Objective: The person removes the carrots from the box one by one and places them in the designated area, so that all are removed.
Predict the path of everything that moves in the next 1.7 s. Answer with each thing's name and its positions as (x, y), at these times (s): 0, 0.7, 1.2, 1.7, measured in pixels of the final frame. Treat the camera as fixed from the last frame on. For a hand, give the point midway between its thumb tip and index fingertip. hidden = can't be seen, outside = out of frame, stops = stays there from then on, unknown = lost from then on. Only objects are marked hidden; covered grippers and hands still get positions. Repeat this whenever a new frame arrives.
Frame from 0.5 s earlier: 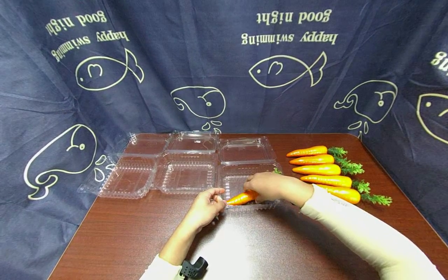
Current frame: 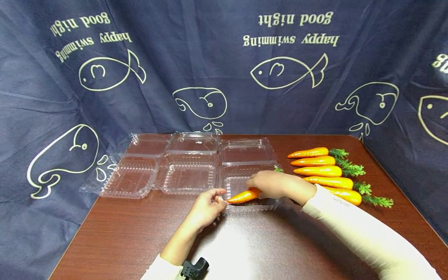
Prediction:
orange toy carrot with green leaves: (247, 195) (261, 177) (295, 180) hidden
right hand: (260, 195) (274, 180) (305, 182) unknown

